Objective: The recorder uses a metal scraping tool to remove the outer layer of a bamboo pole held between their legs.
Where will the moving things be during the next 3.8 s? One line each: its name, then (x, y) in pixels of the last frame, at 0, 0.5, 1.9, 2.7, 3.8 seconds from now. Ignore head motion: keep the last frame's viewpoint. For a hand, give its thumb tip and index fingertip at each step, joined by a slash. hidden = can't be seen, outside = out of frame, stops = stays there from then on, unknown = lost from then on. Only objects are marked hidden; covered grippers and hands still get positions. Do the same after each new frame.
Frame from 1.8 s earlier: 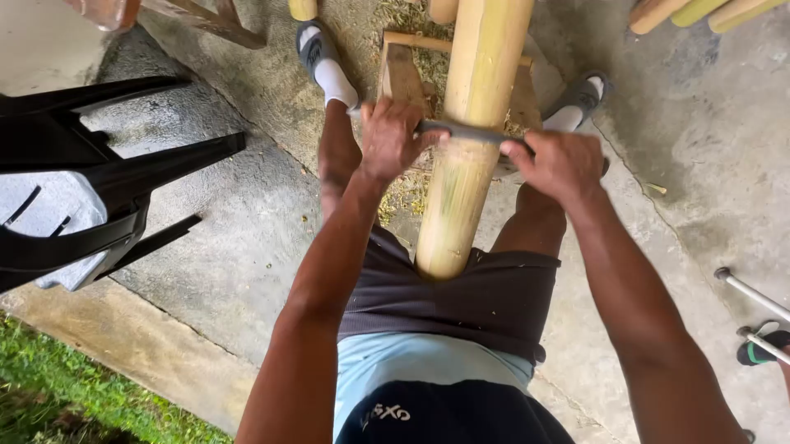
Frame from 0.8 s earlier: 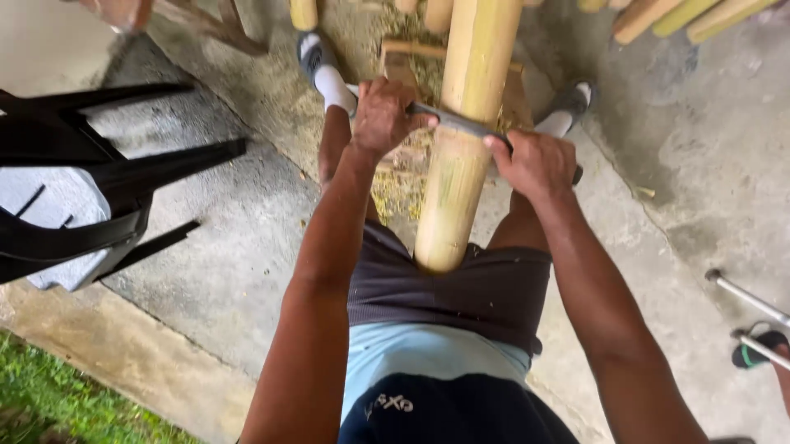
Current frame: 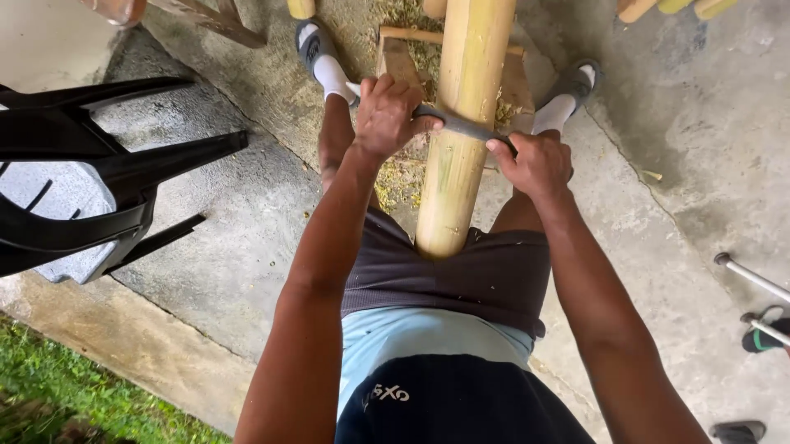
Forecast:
long metal scraping blade: (467, 126) (448, 211) (455, 158) (447, 209) (451, 193)
left hand: (442, 128)/(415, 110) (427, 214)/(400, 202) (434, 163)/(404, 153) (427, 212)/(401, 204) (430, 198)/(403, 187)
right hand: (486, 147)/(507, 154) (470, 224)/(492, 231) (480, 170)/(505, 178) (471, 220)/(492, 227) (474, 205)/(493, 202)

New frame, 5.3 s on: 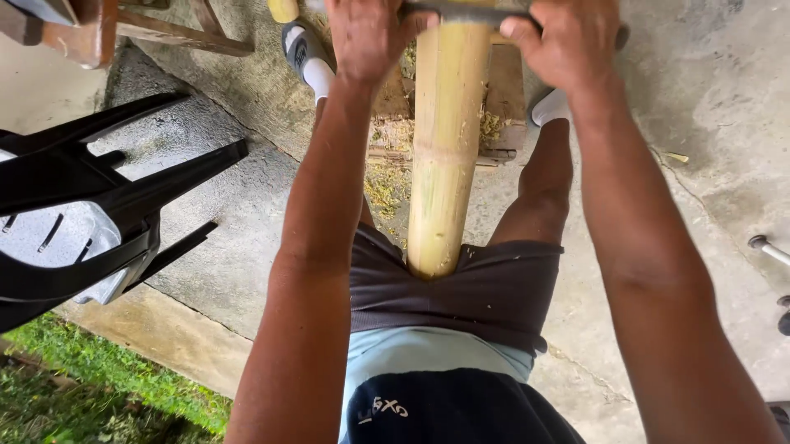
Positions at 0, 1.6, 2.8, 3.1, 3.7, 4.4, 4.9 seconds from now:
long metal scraping blade: (469, 12) (465, 6) (468, 20) (472, 12) (456, 173) (457, 105) (458, 46)
left hand: (437, 20)/outside (430, 18)/(400, 21) unknown
right hand: (512, 36)/(538, 28) (514, 21)/(538, 10) (507, 37)/(546, 48) (513, 27)/(535, 18) (485, 185)/(512, 188) unknown

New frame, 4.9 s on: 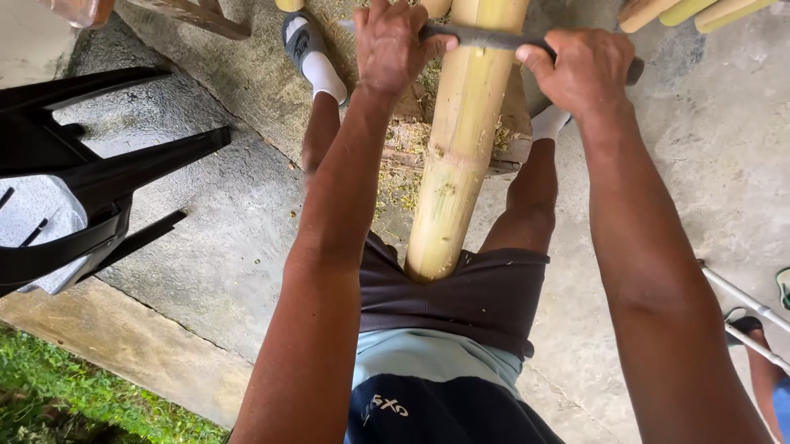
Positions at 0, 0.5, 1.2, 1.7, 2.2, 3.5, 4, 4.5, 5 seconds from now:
long metal scraping blade: (486, 38) (468, 158) (440, 239) (462, 64) outside (426, 197) (499, 84) (465, 54) (471, 63)
thick scraped bamboo pole: (462, 141) (462, 141) (462, 141) (462, 141) (462, 141) (462, 141) (435, 102) (454, 117) (446, 135)
left hand: (458, 47)/(421, 34) (444, 166)/(417, 149) (417, 245)/(394, 231) (442, 59)/(407, 47) outside (412, 198)/(379, 187) (395, 148)/(377, 143) (409, 177)/(444, 178) (418, 202)/(405, 212)
right hand: (527, 54)/(557, 65) (493, 171)/(523, 173) (460, 253)/(480, 254) (487, 80)/(513, 98) outside (450, 210)/(468, 213) (474, 143)/(481, 157) (450, 128)/(483, 123) (468, 135)/(481, 133)

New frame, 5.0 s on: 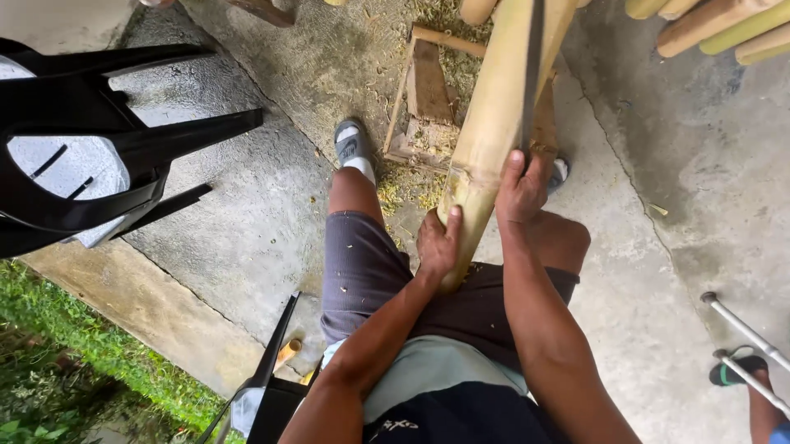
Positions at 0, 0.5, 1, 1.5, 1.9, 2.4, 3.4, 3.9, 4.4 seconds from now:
long metal scraping blade: (532, 80) (536, 117) (525, 124) (530, 128) (475, 224) (476, 219) (473, 221) stops
thick scraped bamboo pole: (489, 146) (484, 177) (484, 150) (482, 168) (488, 209) stops
left hand: (454, 212)/(435, 216) (483, 230)/(437, 209) (434, 193)/(460, 197) (438, 207)/(436, 216) (444, 221)/(440, 188) (441, 207)/(415, 210) (432, 201)/(418, 207) stops
right hand: (516, 153)/(527, 151) (518, 171)/(537, 171) (487, 185)/(506, 189) (503, 187)/(509, 188) (500, 241)/(514, 235) (504, 234)/(508, 224) (510, 236)/(513, 227) stops

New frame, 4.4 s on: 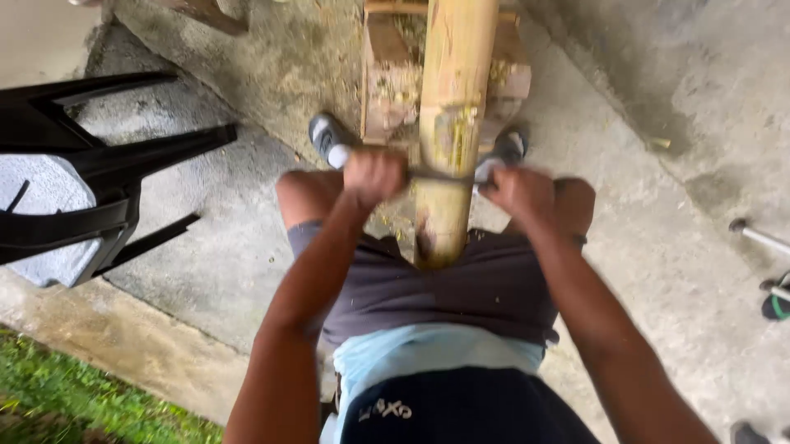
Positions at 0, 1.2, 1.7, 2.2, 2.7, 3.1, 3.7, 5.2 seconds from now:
long metal scraping blade: (447, 178) (461, 133) (461, 145) (459, 184) (459, 149) (460, 147) (468, 131) (470, 193)
left hand: (402, 156)/(388, 171) (404, 121)/(391, 127) (407, 130)/(396, 139) (409, 174)/(400, 173) (417, 129)/(392, 140) (415, 152)/(396, 158) (419, 119)/(402, 132) (420, 186)/(405, 187)
right hand: (493, 186)/(497, 180) (492, 143)/(501, 138) (491, 155)/(499, 153) (493, 190)/(498, 186) (496, 151)/(499, 148) (503, 174)/(511, 168) (507, 141)/(516, 133) (504, 205)/(513, 201)

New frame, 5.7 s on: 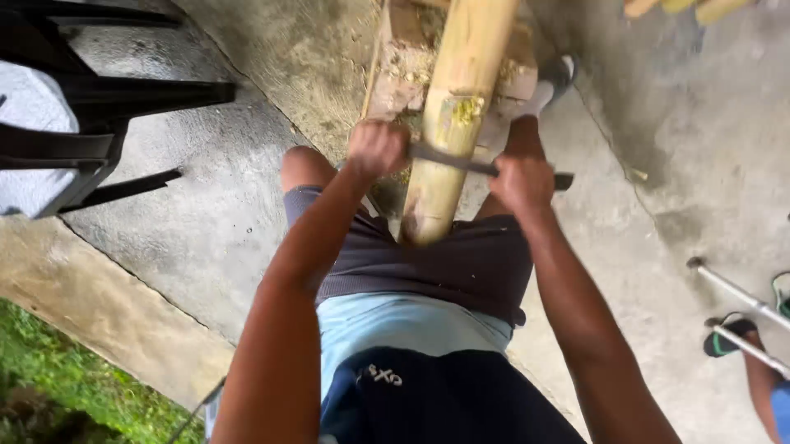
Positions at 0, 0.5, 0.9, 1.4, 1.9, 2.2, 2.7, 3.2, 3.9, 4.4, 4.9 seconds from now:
long metal scraping blade: (460, 163) (470, 134) (446, 192) (456, 150) (448, 187) (457, 153) (461, 139) (458, 172) (463, 202) (479, 132) (482, 177)
left hand: (405, 140)/(395, 146) (420, 112)/(400, 123) (397, 179)/(390, 174) (424, 120)/(396, 128) (392, 166)/(386, 163) (408, 127)/(390, 142) (407, 113)/(397, 122) (411, 156)/(400, 157) (406, 171)/(410, 141) (418, 107)/(416, 59) (416, 160)/(416, 123)
right hand: (493, 178)/(500, 175) (498, 155)/(507, 148) (480, 199)/(483, 196) (480, 165)/(487, 158) (480, 201)/(486, 194) (485, 165)/(488, 160) (494, 153)/(497, 153) (489, 185)/(490, 179) (494, 221)/(506, 216) (512, 156)/(523, 147) (517, 191)/(531, 190)

